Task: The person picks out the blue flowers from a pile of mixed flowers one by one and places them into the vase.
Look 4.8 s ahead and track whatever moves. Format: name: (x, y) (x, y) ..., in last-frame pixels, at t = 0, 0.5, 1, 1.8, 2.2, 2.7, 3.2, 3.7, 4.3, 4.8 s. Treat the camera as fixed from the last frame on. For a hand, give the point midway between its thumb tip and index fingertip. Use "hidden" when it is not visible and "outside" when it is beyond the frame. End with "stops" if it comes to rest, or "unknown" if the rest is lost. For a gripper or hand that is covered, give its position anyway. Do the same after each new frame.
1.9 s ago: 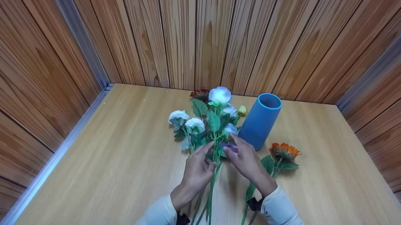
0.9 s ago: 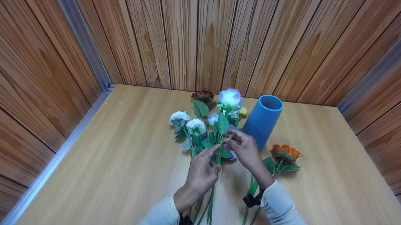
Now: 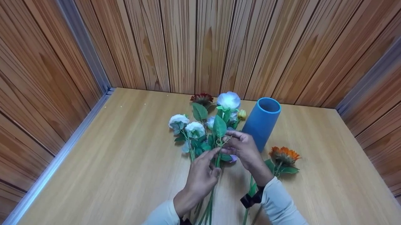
pale blue rose with leafy stem: (220, 128) (221, 127) (225, 121) (251, 108) (267, 101) (290, 99) (314, 96) (331, 95) (357, 94) (382, 95)
left hand: (222, 159) (225, 156) (218, 155) (218, 161) (218, 166) (219, 170) (219, 172) (220, 172) (218, 169) (219, 174)
right hand: (229, 135) (230, 133) (233, 128) (256, 116) (270, 111) (289, 107) (309, 103) (324, 102) (347, 102) (371, 101)

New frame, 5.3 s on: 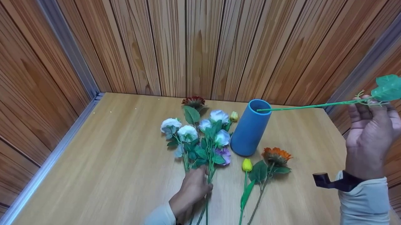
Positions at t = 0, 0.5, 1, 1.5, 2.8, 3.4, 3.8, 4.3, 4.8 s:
pale blue rose with leafy stem: (382, 93) (383, 92) (377, 90) (359, 86) (319, 82) (307, 85) (299, 88) (293, 90) (289, 92)
right hand: (379, 99) (377, 98) (371, 95) (354, 91) (317, 89) (306, 91) (299, 94) (292, 96) (285, 98)

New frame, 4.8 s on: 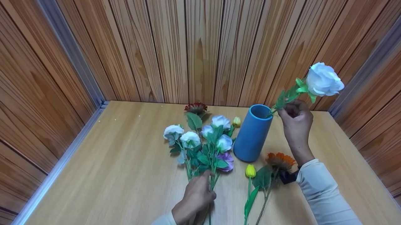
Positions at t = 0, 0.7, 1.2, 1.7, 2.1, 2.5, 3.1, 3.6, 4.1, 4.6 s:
pale blue rose with leafy stem: (289, 96) (286, 100) (283, 102) (281, 104) stops
right hand: (286, 103) (281, 107) (280, 109) (278, 111) (281, 115) (280, 123) (259, 135) (236, 149) (227, 149) (226, 152)

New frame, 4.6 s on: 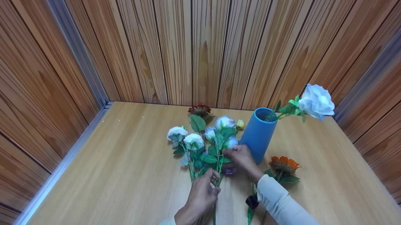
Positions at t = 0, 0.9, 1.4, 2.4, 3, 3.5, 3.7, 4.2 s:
pale blue rose with leafy stem: (227, 149) (225, 147) (225, 147) (226, 145) (227, 143) (228, 141) stops
pale blue rose with leafy stem: (221, 136) (216, 135) (217, 133) (212, 139) stops
left hand: (223, 183) (220, 182) (220, 179) (217, 175) (218, 174) (220, 172) stops
right hand: (229, 154) (226, 151) (226, 149) (229, 143) (229, 141) (230, 137) (230, 136) (231, 133)

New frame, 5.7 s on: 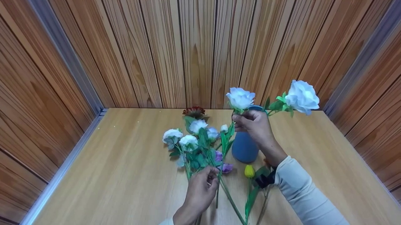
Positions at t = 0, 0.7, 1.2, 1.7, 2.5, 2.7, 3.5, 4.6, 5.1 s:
pale blue rose with leafy stem: (232, 124) (244, 117) (256, 109) (269, 103) (288, 94) (292, 92) (306, 86) (321, 79) (332, 76)
left hand: (221, 175) (220, 175) (221, 176) (221, 180) (223, 185) (224, 186) (224, 188) stops
right hand: (238, 116) (251, 107) (267, 96) (284, 89) (306, 80) (309, 79) (327, 72) (343, 68) (355, 65)

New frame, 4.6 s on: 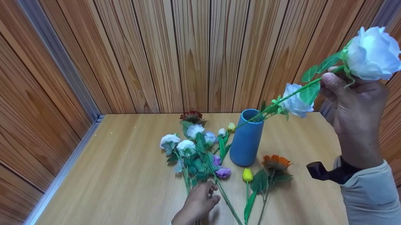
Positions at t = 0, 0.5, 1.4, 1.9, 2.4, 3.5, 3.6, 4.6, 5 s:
pale blue rose with leafy stem: (315, 82) (325, 78) (341, 75) (326, 82) (307, 90) (287, 98) (284, 100) (279, 103) (277, 104)
right hand: (335, 70) (348, 67) (366, 66) (349, 72) (330, 79) (301, 88) (298, 89) (289, 96) (285, 98)

